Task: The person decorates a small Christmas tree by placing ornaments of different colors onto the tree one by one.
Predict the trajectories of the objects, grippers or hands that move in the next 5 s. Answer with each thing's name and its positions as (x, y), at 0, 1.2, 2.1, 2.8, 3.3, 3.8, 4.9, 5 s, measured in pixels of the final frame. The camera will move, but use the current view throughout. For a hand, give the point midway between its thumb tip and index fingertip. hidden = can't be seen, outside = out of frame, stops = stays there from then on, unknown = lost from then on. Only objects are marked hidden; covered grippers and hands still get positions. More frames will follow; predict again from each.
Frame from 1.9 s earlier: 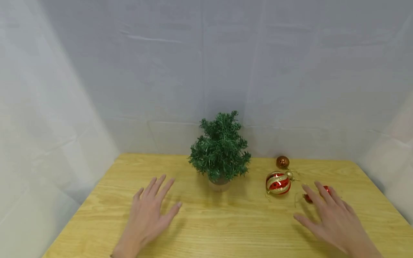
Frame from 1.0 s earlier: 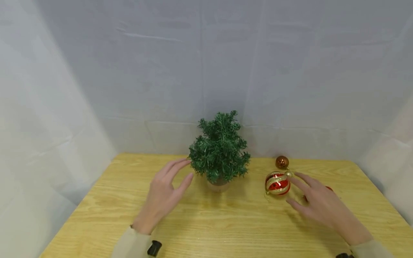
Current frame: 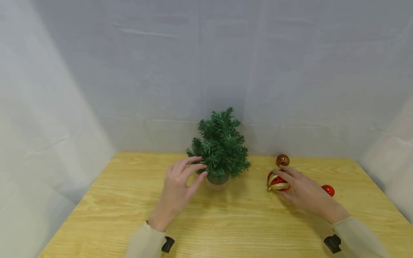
large red and gold striped ornament: (279, 181) (284, 197) (268, 197) (258, 200) (257, 202) (260, 202) (256, 209) (256, 209)
left hand: (201, 170) (201, 167) (203, 172) (226, 203) (225, 200) (222, 199) (223, 204) (222, 205)
right hand: (268, 181) (273, 194) (258, 194) (248, 196) (246, 197) (243, 200) (231, 205) (230, 205)

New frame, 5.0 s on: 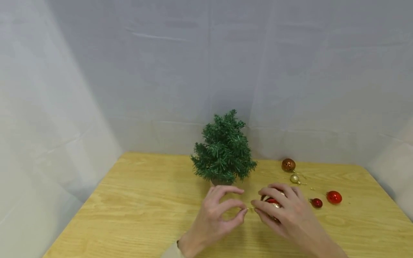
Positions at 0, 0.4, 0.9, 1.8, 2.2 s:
large red and gold striped ornament: (274, 206) (273, 207) (258, 219) (239, 202) (239, 205)
left hand: (239, 207) (239, 208) (237, 210) (235, 193) (234, 182)
right hand: (248, 206) (249, 208) (246, 209) (245, 194) (246, 185)

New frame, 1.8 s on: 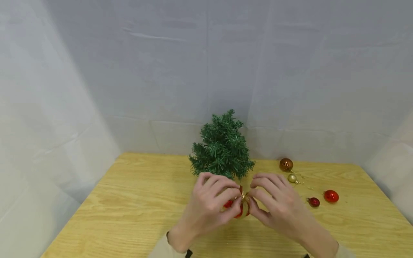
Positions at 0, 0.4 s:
left hand: (233, 193) (232, 182)
right hand: (243, 194) (244, 185)

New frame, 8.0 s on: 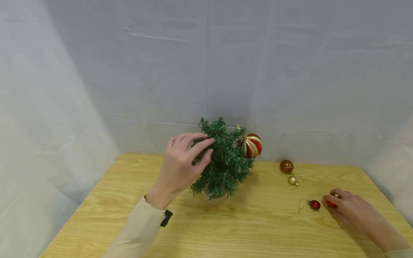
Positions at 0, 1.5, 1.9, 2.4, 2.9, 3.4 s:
shiny bright red ball ornament: (332, 201) (317, 194) (314, 194) (305, 197) (300, 203) (284, 212)
left hand: (207, 145) (201, 151) (201, 151) (202, 151) (202, 152) (198, 153)
right hand: (316, 204) (301, 195) (301, 196) (294, 199) (287, 206) (272, 213)

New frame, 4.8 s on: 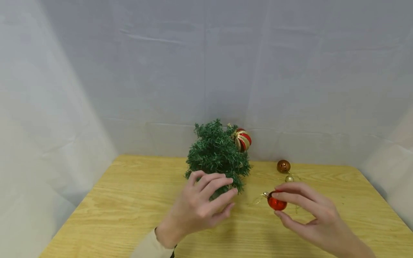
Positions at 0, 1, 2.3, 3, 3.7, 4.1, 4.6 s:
shiny bright red ball ornament: (277, 201) (268, 208) (277, 216) (265, 218) (247, 211) (245, 200) (235, 186)
left hand: (229, 194) (234, 202) (236, 205) (234, 204) (231, 198) (228, 188) (220, 170)
right hand: (268, 204) (259, 214) (252, 214) (250, 211) (247, 203) (244, 191) (235, 173)

